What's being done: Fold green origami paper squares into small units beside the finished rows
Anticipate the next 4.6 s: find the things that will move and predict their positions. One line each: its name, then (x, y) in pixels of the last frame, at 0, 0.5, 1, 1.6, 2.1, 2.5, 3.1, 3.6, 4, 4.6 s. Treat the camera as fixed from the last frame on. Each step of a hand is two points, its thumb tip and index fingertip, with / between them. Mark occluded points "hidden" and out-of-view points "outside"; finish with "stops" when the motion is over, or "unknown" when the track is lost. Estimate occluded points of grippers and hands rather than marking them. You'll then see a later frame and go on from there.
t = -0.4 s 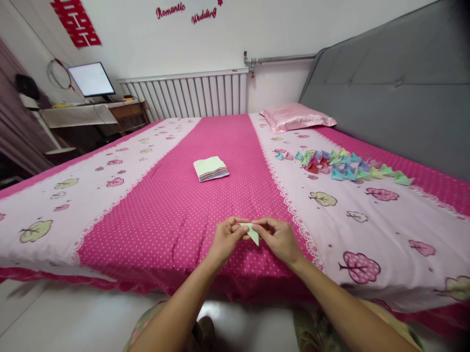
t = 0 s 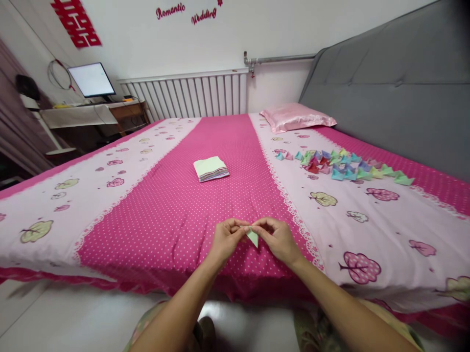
folded light green origami paper: (253, 237) (251, 235) (250, 220) (252, 223) stops
right hand: (254, 226)/(252, 228) (253, 225)/(252, 227) (256, 222)/(256, 222) (256, 223)/(255, 223) (259, 220)/(258, 220) (262, 217)/(261, 216) (258, 222)/(258, 219) (253, 225)/(252, 224) (254, 225)/(250, 225) (259, 217)/(250, 219)

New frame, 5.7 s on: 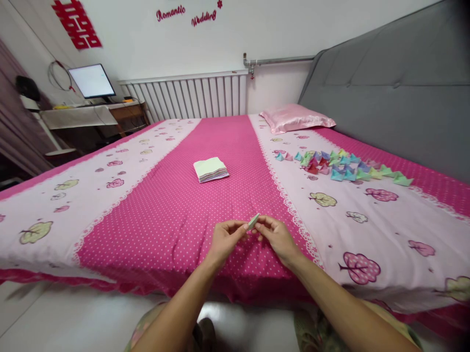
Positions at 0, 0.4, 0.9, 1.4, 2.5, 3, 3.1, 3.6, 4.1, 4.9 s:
folded light green origami paper: (253, 222) (252, 224) (250, 228) (250, 227) (251, 227) (251, 230) (252, 229) (251, 232) (252, 229) (253, 234)
left hand: (250, 225)/(252, 226) (251, 228)/(252, 228) (250, 232)/(251, 231) (253, 232)/(251, 228) (254, 232)/(254, 225) (255, 234)/(256, 227) stops

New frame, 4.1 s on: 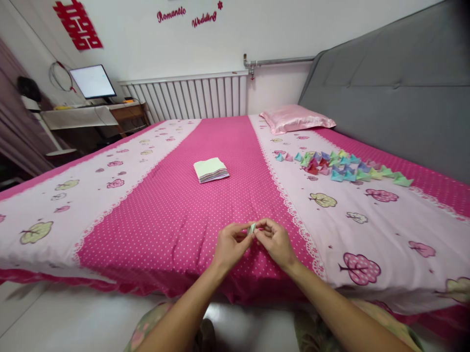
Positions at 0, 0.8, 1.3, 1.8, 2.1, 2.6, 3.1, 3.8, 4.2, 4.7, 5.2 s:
left hand: (254, 234)/(255, 225) (253, 237)/(256, 227) (254, 230)/(255, 225) (247, 229)/(250, 223) (255, 233)/(251, 221) (259, 238)/(254, 225) (261, 236)/(259, 241) (261, 237)/(258, 242) stops

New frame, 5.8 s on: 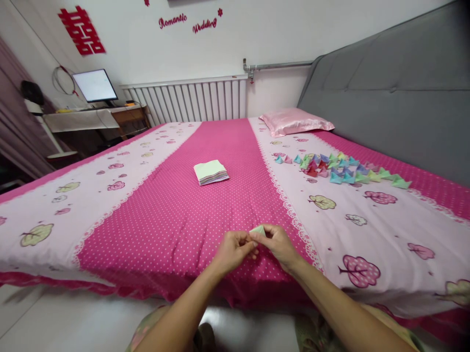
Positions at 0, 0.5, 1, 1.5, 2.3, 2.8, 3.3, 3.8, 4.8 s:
left hand: (260, 243)/(259, 250) (262, 245)/(261, 253) (255, 234)/(251, 241) (259, 238)/(254, 246) (261, 241)/(256, 248) (260, 240)/(256, 248) (261, 242)/(259, 249) (260, 244)/(258, 252) (255, 234)/(252, 242)

